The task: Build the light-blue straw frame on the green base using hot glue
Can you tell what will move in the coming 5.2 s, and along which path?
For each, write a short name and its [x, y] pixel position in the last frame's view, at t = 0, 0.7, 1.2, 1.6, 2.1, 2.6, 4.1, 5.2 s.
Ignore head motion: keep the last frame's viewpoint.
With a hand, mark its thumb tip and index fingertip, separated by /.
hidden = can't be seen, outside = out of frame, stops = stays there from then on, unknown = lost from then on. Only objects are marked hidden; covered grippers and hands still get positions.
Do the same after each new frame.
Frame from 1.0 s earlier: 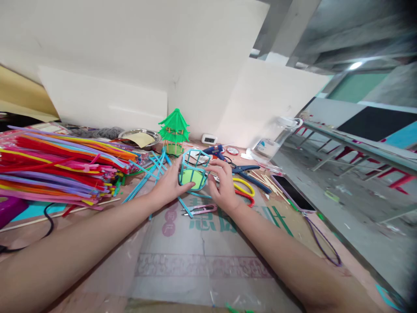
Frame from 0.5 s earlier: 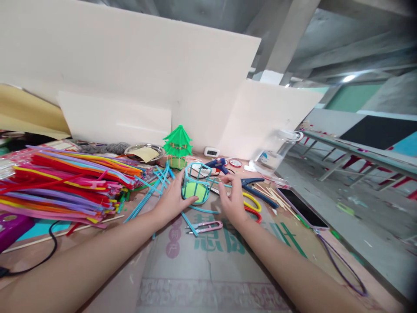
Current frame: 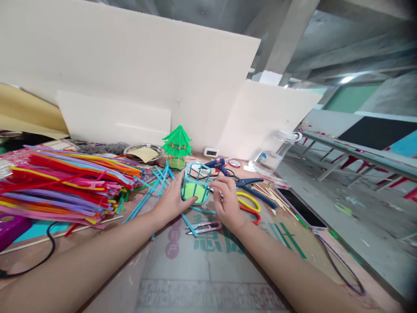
light-blue straw frame on green base: [196, 184] [197, 183] [197, 185] [198, 186] [197, 185] [204, 190] [209, 198] [206, 196]
right hand: [216, 190]/[208, 184] [215, 189]/[213, 179] [221, 181]/[215, 180] [214, 191]/[210, 181] [217, 184]/[214, 177] [225, 183]/[225, 186] [209, 193]/[207, 191] [212, 191]/[209, 188]

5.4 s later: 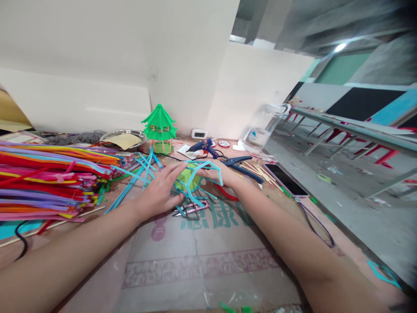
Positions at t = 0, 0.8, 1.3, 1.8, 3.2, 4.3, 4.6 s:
light-blue straw frame on green base: [194, 178] [189, 177] [190, 178] [192, 178] [189, 179] [182, 172] [180, 172]
left hand: [181, 192]/[186, 164] [182, 190]/[185, 162] [182, 191]/[187, 163] [182, 191]/[187, 164] [181, 192]/[188, 165] [178, 181]/[174, 155] [178, 180]/[173, 155]

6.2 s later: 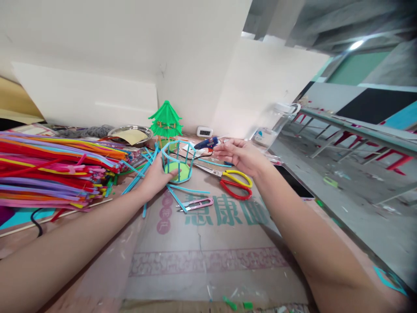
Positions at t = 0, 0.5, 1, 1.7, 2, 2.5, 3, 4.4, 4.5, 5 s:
left hand: [180, 169]/[170, 147] [162, 178]/[168, 159] [200, 159]/[204, 151] [198, 165]/[199, 166] [191, 157]/[190, 161] [195, 147]/[190, 156] [197, 154]/[197, 140] [195, 146]/[185, 156] [195, 146]/[187, 161] [208, 168]/[207, 169]
right hand: [224, 145]/[222, 148] [217, 148]/[215, 152] [204, 151]/[195, 154] [211, 139]/[194, 139] [213, 141]/[196, 139] [207, 148]/[213, 157] [194, 163]/[189, 141] [210, 152]/[200, 141] [207, 155]/[197, 144] [204, 168]/[193, 161]

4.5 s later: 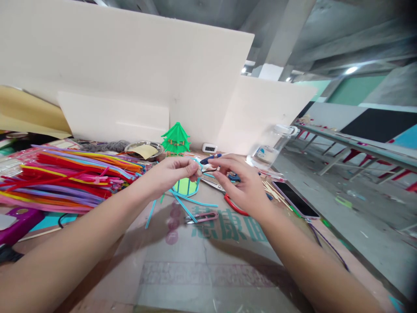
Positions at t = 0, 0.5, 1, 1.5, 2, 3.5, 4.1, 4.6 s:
left hand: [205, 165]/[197, 177] [215, 183]/[213, 184] [220, 191]/[212, 198] [213, 177]/[208, 184] [208, 171]/[217, 177] [184, 166]/[179, 150] [185, 169]/[179, 151] [185, 171]/[180, 153]
right hand: [214, 173]/[206, 163] [211, 183]/[202, 178] [226, 166]/[225, 171] [215, 176]/[212, 176] [220, 176]/[213, 175] [203, 159]/[200, 163] [204, 171]/[194, 163] [204, 173]/[199, 170]

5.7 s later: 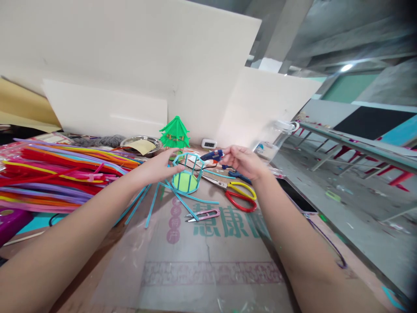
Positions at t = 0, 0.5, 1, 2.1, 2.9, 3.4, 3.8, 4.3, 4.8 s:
left hand: [187, 167]/[181, 149] [206, 164]/[207, 169] [203, 164]/[193, 169] [172, 127]/[174, 140] [178, 184]/[176, 173] [181, 181]/[183, 169] [175, 179]/[178, 163] [190, 182]/[191, 173] [192, 176]/[192, 177]
right hand: [232, 148]/[225, 153] [199, 166]/[191, 168] [213, 157]/[202, 145] [296, 293]/[274, 276] [220, 173]/[218, 171] [219, 175]/[217, 176] [228, 155]/[223, 154] [206, 162]/[199, 164] [198, 175]/[197, 175]

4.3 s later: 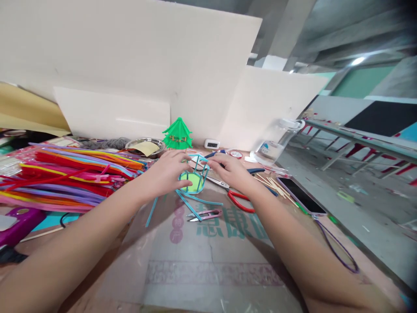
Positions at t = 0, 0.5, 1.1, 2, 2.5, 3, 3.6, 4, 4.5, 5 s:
left hand: [192, 182]/[193, 173] [194, 177]/[194, 177] [185, 156]/[179, 165] [186, 166]/[186, 168] [188, 171]/[185, 173] [185, 169]/[185, 171] [186, 170]/[185, 173] stops
right hand: [207, 163]/[201, 164] [200, 175]/[199, 175] [198, 176]/[199, 177] [197, 172]/[191, 171] [196, 173]/[191, 171] [201, 173]/[197, 174] [200, 174]/[194, 175] [202, 174]/[196, 174] [204, 176]/[198, 177] [204, 176]/[199, 177]

